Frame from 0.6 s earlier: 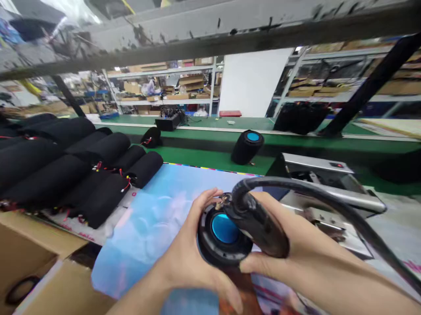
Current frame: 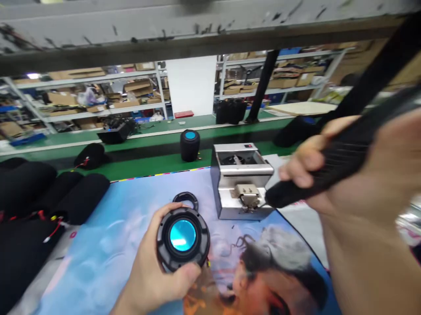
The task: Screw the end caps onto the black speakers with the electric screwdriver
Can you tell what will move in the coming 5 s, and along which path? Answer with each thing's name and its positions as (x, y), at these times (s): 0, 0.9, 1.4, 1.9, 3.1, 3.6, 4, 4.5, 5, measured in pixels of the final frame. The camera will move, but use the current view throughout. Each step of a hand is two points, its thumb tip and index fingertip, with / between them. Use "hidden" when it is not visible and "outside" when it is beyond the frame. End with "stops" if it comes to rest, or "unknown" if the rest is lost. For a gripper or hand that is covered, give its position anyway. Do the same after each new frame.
black electric screwdriver: (342, 156) hidden hidden (394, 113) hidden hidden hidden (320, 122) (369, 130)
black cylindrical speaker: (183, 240) (220, 237) (221, 239) (220, 237) stops
black end cap ring: (183, 238) (221, 236) (221, 237) (221, 235) (222, 237) (222, 238) (222, 238) stops
left hand: (204, 259)/(184, 208) (246, 272)/(218, 206) (241, 271)/(217, 206) (240, 272)/(215, 205) (255, 289)/(218, 217) (252, 283)/(227, 214) (247, 280)/(224, 213) (251, 282)/(215, 207) (252, 292)/(212, 206)

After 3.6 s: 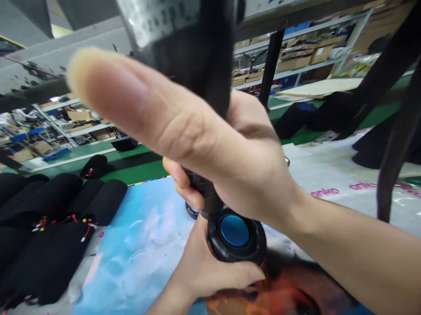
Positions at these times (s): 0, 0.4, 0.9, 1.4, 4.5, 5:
black electric screwdriver: hidden hidden (326, 107) (378, 109) hidden hidden
black cylindrical speaker: (196, 144) (196, 144) (196, 144) (196, 144) (196, 144) (167, 142)
left hand: (270, 277)/(239, 209) (264, 274)/(236, 208) (269, 276)/(227, 203) (270, 285)/(224, 202) unknown

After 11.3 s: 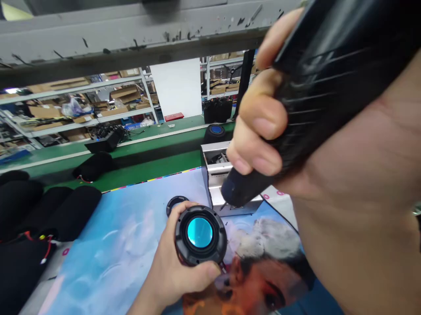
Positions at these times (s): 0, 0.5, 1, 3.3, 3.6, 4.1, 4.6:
black electric screwdriver: hidden hidden hidden hidden (266, 135) (236, 125) hidden
left hand: (221, 265)/(198, 207) (222, 266)/(198, 208) (224, 266)/(196, 202) (220, 274)/(197, 203) (216, 268)/(195, 204) (221, 276)/(200, 207) (226, 297)/(202, 206)

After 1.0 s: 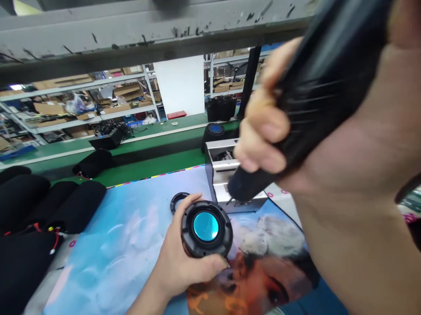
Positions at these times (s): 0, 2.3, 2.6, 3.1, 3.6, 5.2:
black electric screwdriver: hidden hidden (276, 132) (249, 120) hidden hidden
black cylindrical speaker: (206, 230) (208, 231) (205, 229) (207, 231) (209, 230) (139, 164)
left hand: (231, 260)/(202, 199) (227, 267)/(202, 200) (223, 262)/(200, 201) (228, 268)/(205, 204) (233, 289)/(208, 202) (160, 137)/(155, 135)

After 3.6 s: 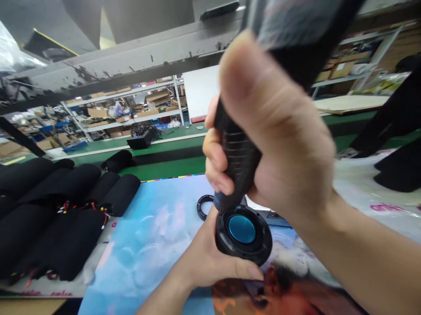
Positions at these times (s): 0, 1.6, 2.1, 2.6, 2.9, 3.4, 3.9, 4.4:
black electric screwdriver: (263, 101) hidden hidden (266, 110) (204, 198) (210, 206) (216, 199) (211, 210)
black cylindrical speaker: (242, 234) (165, 162) stops
black cylindrical speaker: (247, 144) (247, 144) (236, 126) (169, 230) (163, 234) (160, 235) (161, 235) (178, 238)
black end cap ring: (207, 207) (207, 207) (207, 207) (207, 207) (201, 212) (205, 214) (201, 206) (184, 236)
left hand: (274, 295)/(241, 206) (189, 139)/(183, 137) (210, 150)/(196, 133) (187, 255)/(159, 210) (191, 259)/(163, 210) (187, 255)/(162, 209) (188, 257)/(162, 211) (208, 275)/(177, 210)

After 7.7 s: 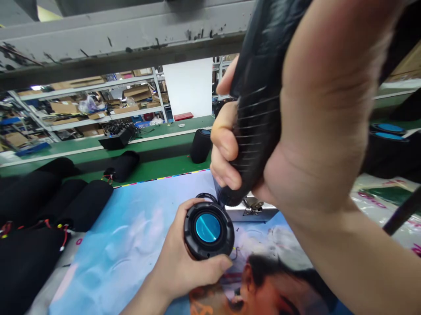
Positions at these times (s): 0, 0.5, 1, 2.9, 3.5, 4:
black electric screwdriver: hidden hidden (298, 124) hidden (294, 143) hidden
left hand: (230, 258)/(203, 203) (234, 261)/(206, 204) (234, 262)/(205, 203) (230, 260)/(206, 203) (228, 260)/(202, 202) (239, 272)/(209, 211)

